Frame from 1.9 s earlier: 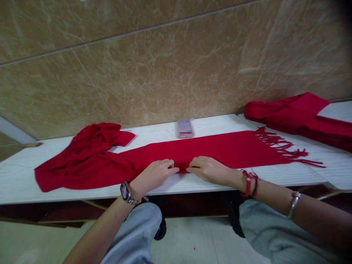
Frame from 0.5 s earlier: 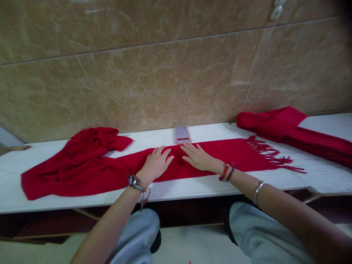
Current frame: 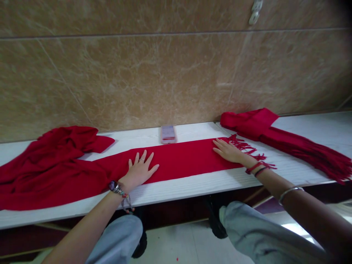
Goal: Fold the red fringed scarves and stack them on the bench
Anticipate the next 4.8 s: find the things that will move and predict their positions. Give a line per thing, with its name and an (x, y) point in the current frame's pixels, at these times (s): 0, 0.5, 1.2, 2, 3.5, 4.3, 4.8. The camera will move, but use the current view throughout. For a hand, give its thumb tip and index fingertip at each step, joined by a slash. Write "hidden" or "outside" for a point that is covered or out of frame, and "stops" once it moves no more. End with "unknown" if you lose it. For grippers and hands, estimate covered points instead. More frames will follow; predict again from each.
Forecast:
red fringed scarf: (121, 166) (130, 161) (128, 161) (129, 163) (136, 160) stops
left hand: (157, 165)/(152, 154) (164, 156)/(159, 147) (167, 155)/(161, 146) (166, 156)/(161, 147) (178, 162)/(178, 152) stops
right hand: (216, 151)/(211, 150) (185, 162)/(183, 150) (198, 147)/(196, 139) unknown

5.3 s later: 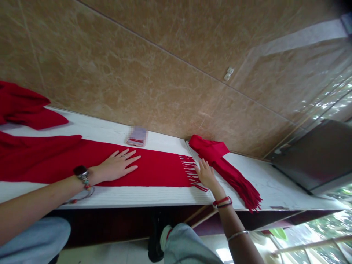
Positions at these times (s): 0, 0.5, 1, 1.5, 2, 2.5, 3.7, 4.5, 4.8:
right hand: (196, 169)/(195, 163) (195, 165)/(193, 161) (186, 161)/(184, 157) (187, 178)/(184, 168) (195, 175)/(189, 175) (198, 176)/(191, 177) (197, 174)/(192, 176) (210, 173)/(207, 176) (197, 178)/(193, 180)

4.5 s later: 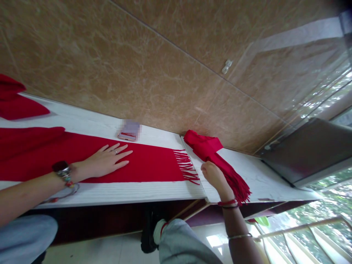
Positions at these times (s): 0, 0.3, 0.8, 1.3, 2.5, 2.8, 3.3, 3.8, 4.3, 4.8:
red fringed scarf: (70, 149) (70, 149) (72, 149) (69, 149) (55, 158) (54, 158) (54, 160) (55, 163) (48, 162) (51, 166)
left hand: (126, 162)/(132, 151) (126, 162)/(132, 151) (126, 162)/(132, 151) (127, 162)/(132, 151) (91, 155)/(91, 145) (93, 157)/(94, 146) (89, 157)/(90, 146) (6, 138)/(30, 128) outside (99, 154)/(109, 148)
right hand: (203, 169)/(200, 171) (190, 174)/(186, 175) (194, 179)/(189, 180) (173, 171)/(171, 161) (140, 162)/(140, 153) (151, 163)/(149, 153) (153, 163)/(149, 155) (153, 164)/(149, 158) (92, 170)/(92, 157) (135, 172)/(134, 160)

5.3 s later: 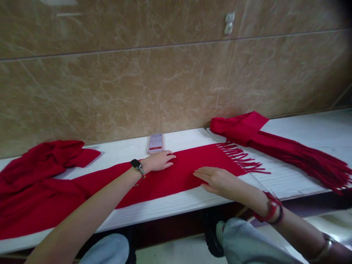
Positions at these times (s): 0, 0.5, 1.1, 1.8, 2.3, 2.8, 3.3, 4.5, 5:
red fringed scarf: (118, 185) (117, 186) (115, 187) (114, 187) (115, 187) (110, 188) (107, 189) (109, 186) (112, 184)
left hand: (172, 164)/(176, 159) (179, 192)/(188, 182) (177, 184)/(179, 183) (178, 185)/(178, 182) (176, 182)/(177, 183) (180, 182)/(179, 180) (179, 181)/(178, 181) (178, 178)/(176, 178) (178, 178)/(177, 178)
right hand: (203, 183)/(192, 176) (208, 183)/(194, 180) (195, 179)/(193, 180) (191, 179)/(190, 181) (188, 183)/(187, 179) (189, 177)/(190, 180) (188, 178)/(188, 178) (214, 173)/(214, 174) (223, 168)/(222, 171)

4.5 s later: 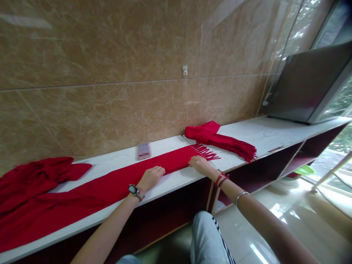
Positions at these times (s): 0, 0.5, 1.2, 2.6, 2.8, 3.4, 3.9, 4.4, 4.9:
red fringed scarf: (110, 188) (112, 186) (115, 186) (115, 186) (115, 185) (117, 185) (116, 186) (119, 185) (116, 183)
left hand: (164, 173)/(163, 174) (164, 173)/(164, 174) (173, 173)/(176, 169) (179, 169)/(179, 168) (178, 170)/(179, 168) (179, 168)/(178, 170) (179, 170)/(179, 171) (181, 172)/(180, 173) (169, 168)/(172, 162)
right hand: (189, 166)/(190, 167) (195, 161)/(195, 164) (198, 160)/(195, 162) (184, 165)/(184, 166) (184, 165)/(185, 167) (182, 168)/(184, 170) (192, 165)/(190, 165) (208, 157)/(207, 160) (188, 169)/(185, 170)

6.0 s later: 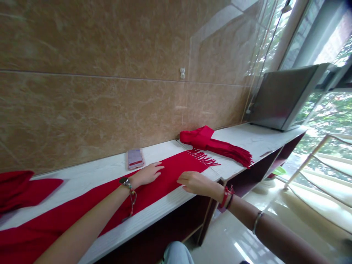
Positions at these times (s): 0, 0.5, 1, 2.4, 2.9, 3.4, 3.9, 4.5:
red fringed scarf: (96, 204) (102, 202) (125, 191) (124, 191) (121, 192) (111, 201) (111, 204) (110, 205)
left hand: (160, 173)/(165, 168) (159, 164)/(157, 165) (162, 146)/(161, 148) (186, 163)/(185, 157) (185, 162)/(180, 154) (170, 181)/(167, 170) (104, 211)/(107, 193) (89, 211)/(97, 198)
right hand: (183, 186)/(178, 184) (172, 187)/(173, 187) (180, 170)/(175, 170) (193, 168)/(191, 162) (185, 159)/(181, 155) (185, 158)/(182, 154) (158, 174)/(154, 166) (156, 179)/(153, 174)

